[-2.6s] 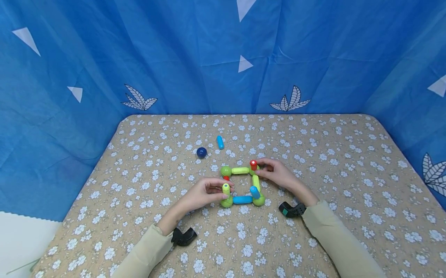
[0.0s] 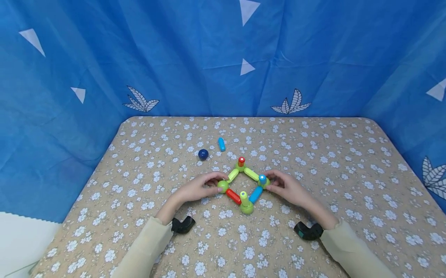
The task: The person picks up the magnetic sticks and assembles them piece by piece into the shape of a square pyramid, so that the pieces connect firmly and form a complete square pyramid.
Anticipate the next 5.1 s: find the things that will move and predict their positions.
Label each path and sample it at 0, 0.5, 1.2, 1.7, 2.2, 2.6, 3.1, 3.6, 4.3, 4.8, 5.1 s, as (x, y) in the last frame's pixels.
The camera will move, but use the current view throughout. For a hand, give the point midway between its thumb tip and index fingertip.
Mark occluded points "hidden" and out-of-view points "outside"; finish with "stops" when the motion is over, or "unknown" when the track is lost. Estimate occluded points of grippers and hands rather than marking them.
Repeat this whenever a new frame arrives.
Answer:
light blue magnetic stick: (222, 144) (222, 144) (222, 144) (222, 144) (222, 144) (222, 144) (222, 142) (224, 143) (216, 142) (214, 162) (215, 175)
left hand: (225, 186) (226, 193) (229, 196) (229, 196) (227, 191) (222, 145) (225, 137) (223, 142) (213, 140) (211, 164) (216, 178)
right hand: (264, 183) (260, 171) (260, 167) stops

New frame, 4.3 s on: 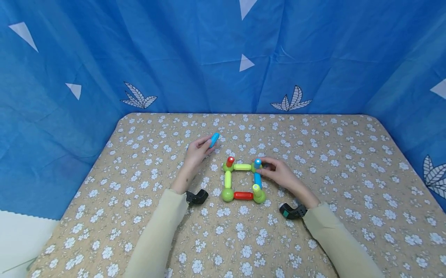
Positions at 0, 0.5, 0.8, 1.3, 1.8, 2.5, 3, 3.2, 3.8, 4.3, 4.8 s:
light blue magnetic stick: (214, 140) (212, 161) (213, 174) (221, 182) (222, 183) (227, 181) (229, 183) (231, 184) (231, 184) (231, 183) (235, 183)
left hand: (212, 138) (209, 163) (214, 176) (221, 184) (223, 175) (232, 180) (235, 186) (236, 188) stops
right hand: (256, 166) (256, 167) (256, 166) (256, 166) (256, 166) (256, 166) (256, 166) (256, 166) (261, 190) (255, 189) (254, 188)

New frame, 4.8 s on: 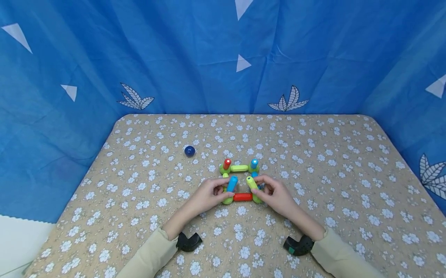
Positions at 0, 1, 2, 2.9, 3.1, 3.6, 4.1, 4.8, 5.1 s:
left hand: (235, 190) (227, 164) (233, 168) (233, 170) (233, 170) (227, 172) (238, 185) stops
right hand: (251, 188) (255, 163) (249, 168) (248, 171) (248, 171) (259, 176) (251, 187) (255, 174) (249, 171)

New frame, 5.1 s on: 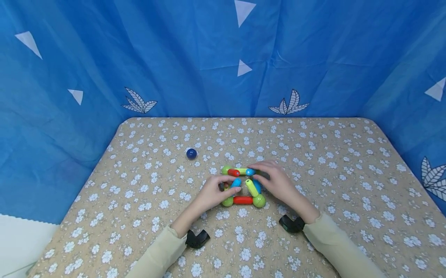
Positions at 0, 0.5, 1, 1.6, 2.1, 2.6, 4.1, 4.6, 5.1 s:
dark blue magnetic ball: (192, 154) (192, 154) (192, 154) (191, 154) (203, 154) (238, 168) (242, 175) stops
left hand: (240, 187) (240, 188) (218, 174) (193, 153) (205, 154) (241, 170) (247, 176) (247, 179) (231, 185)
right hand: (250, 173) (250, 174) (250, 174) (250, 174) (250, 175) (250, 174) (250, 175) (249, 180) (252, 184)

